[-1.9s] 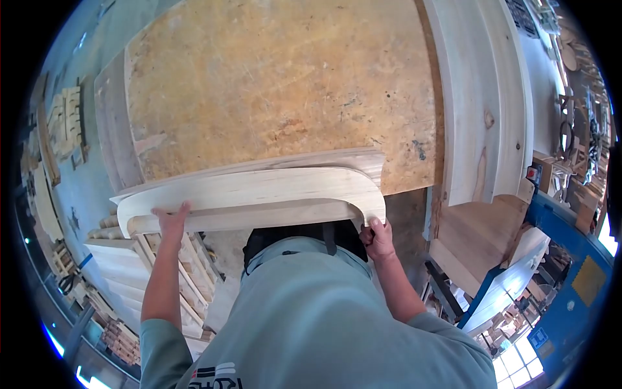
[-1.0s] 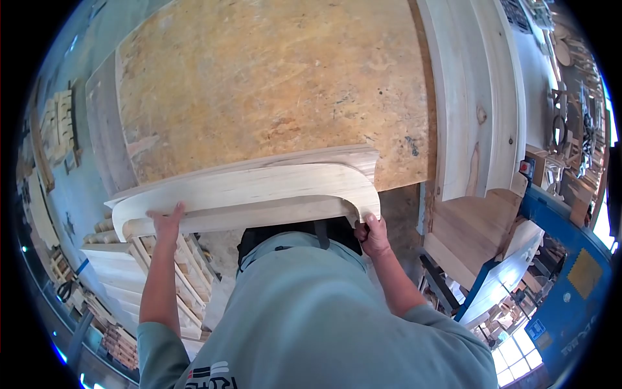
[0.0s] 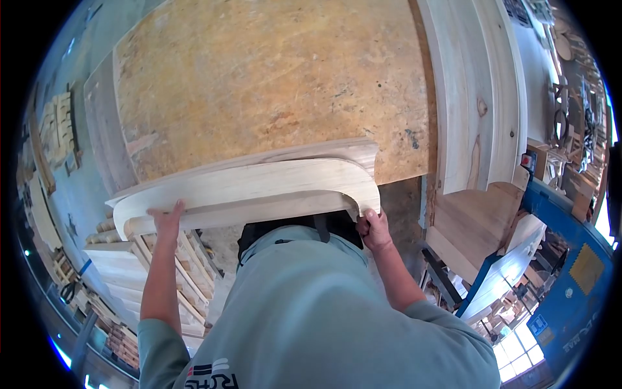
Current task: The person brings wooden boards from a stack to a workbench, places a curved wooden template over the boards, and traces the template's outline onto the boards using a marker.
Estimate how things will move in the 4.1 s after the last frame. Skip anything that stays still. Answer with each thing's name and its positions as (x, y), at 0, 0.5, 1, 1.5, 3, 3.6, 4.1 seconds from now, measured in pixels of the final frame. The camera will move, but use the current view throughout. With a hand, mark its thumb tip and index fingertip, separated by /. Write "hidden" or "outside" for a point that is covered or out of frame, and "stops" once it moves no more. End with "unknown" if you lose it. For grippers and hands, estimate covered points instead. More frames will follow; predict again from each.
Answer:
black marker pen: hidden hidden hidden (364, 222) (377, 200) (378, 199) hidden

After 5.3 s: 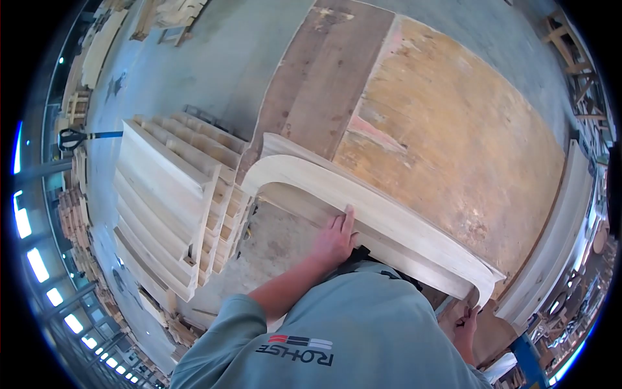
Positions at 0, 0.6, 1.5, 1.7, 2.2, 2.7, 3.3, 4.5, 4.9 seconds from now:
curved wooden template: (377, 211) (391, 218) (437, 244) stops
left hand: (357, 236)/(348, 205) (362, 238)/(349, 206) (384, 229)/(344, 202) (384, 230)/(343, 201) (380, 226)/(341, 199) (381, 226)/(340, 199) (376, 224)/(337, 196) (371, 226)/(334, 199) (370, 225)/(334, 198)

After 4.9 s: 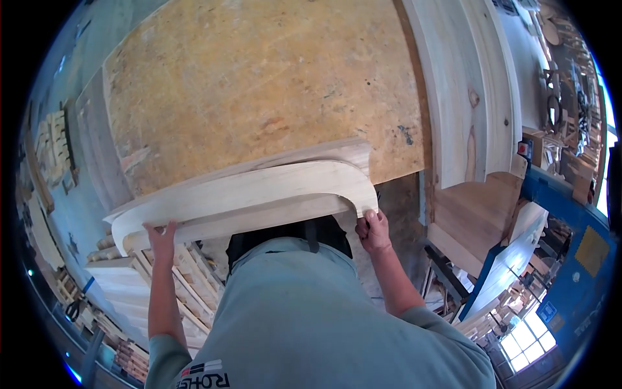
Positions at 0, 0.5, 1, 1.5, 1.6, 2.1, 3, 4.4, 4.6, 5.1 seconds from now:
curved wooden template: (238, 190) (219, 193) (201, 197) (188, 196) (190, 195) (215, 193) (213, 196) (213, 194) (214, 195) (219, 202)
left hand: (173, 221)/(148, 222) (175, 224)/(144, 216) (175, 221)/(159, 198) (171, 221)/(161, 201) (173, 218)/(163, 201) (175, 222)/(164, 198) (175, 223)/(162, 199) (176, 223)/(163, 201) stops

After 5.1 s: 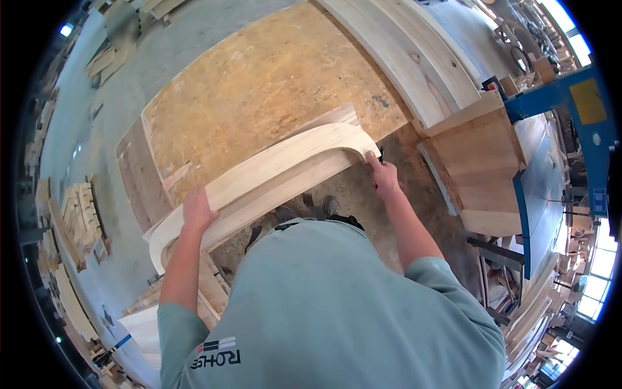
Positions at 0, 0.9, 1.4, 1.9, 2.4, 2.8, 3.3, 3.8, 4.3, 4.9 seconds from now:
curved wooden template: (253, 171) (255, 170) (251, 165) (226, 184) (217, 192) (216, 193) (222, 187) (234, 182) (241, 174) (260, 160)
black marker pen: (381, 156) (379, 159) (378, 147) (379, 143) hidden hidden hidden hidden (380, 139) (376, 138)
left hand: (216, 211)/(204, 189) (211, 215)/(199, 188) (212, 208)/(203, 189) (159, 248)/(146, 254) (156, 262)/(162, 269) (158, 263)/(163, 265) (160, 257)/(163, 263) (172, 239)/(179, 248) (222, 202)/(196, 189) (229, 192)/(219, 171)
right hand: (369, 153)/(367, 166) (367, 156)/(369, 169) (364, 144)/(367, 153) (366, 145)/(367, 153) (368, 141)/(368, 151) (373, 141)/(372, 151) (371, 142)/(370, 154) (371, 142)/(372, 155) (373, 143)/(377, 153) (370, 145)/(371, 151)

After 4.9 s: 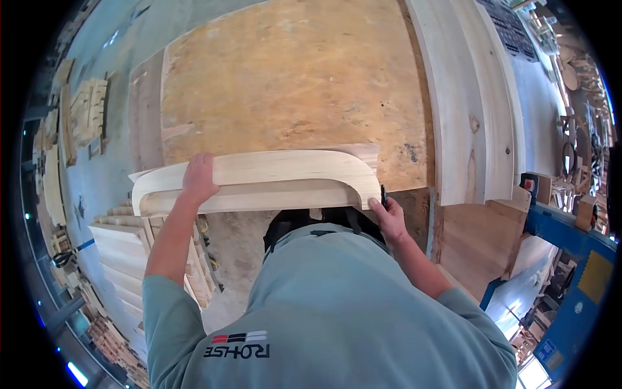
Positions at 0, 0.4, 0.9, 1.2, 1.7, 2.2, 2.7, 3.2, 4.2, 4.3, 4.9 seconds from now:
curved wooden template: (255, 166) (256, 165) (260, 165) (259, 166) (251, 169) (242, 170) (246, 170) (257, 169) (263, 170) stops
black marker pen: (383, 195) (383, 197) (383, 201) (419, 194) (343, 147) (296, 141) (334, 148) (367, 153) (384, 166) (381, 163) (395, 181)
right hand: (372, 201)/(372, 204) (371, 201)/(372, 205) (372, 203)/(373, 205) (406, 192)/(400, 200) (338, 148)/(337, 142) (290, 144)/(291, 143) (327, 149)/(327, 147) (361, 154)/(360, 150) (379, 165)/(378, 160) (377, 163)/(377, 159) (391, 180)/(390, 176)

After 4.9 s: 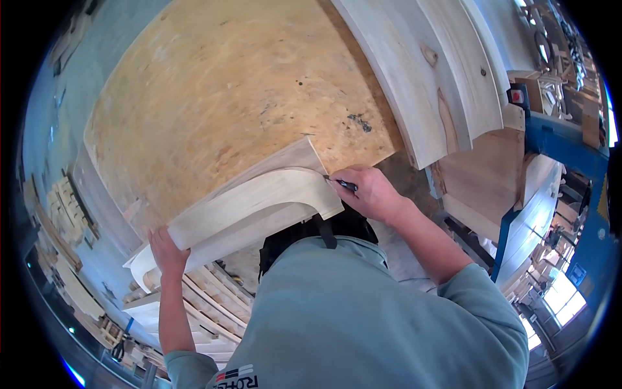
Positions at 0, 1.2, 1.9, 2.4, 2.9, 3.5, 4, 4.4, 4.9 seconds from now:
curved wooden template: (222, 211) (218, 204) (208, 212) (197, 221) (198, 219) (193, 226) (187, 230) (185, 231) (201, 219)
black marker pen: (343, 184) (363, 197) (328, 254) (279, 226) (305, 223) (308, 241) (220, 253) (244, 245) (323, 252)
right hand: (338, 185)/(336, 180) (361, 203)/(358, 191) (319, 247)/(316, 239) (273, 229)/(272, 220) (298, 225)/(300, 216) (305, 243)/(307, 236) (216, 254)/(218, 250) (239, 249)/(239, 240) (317, 251)/(319, 242)

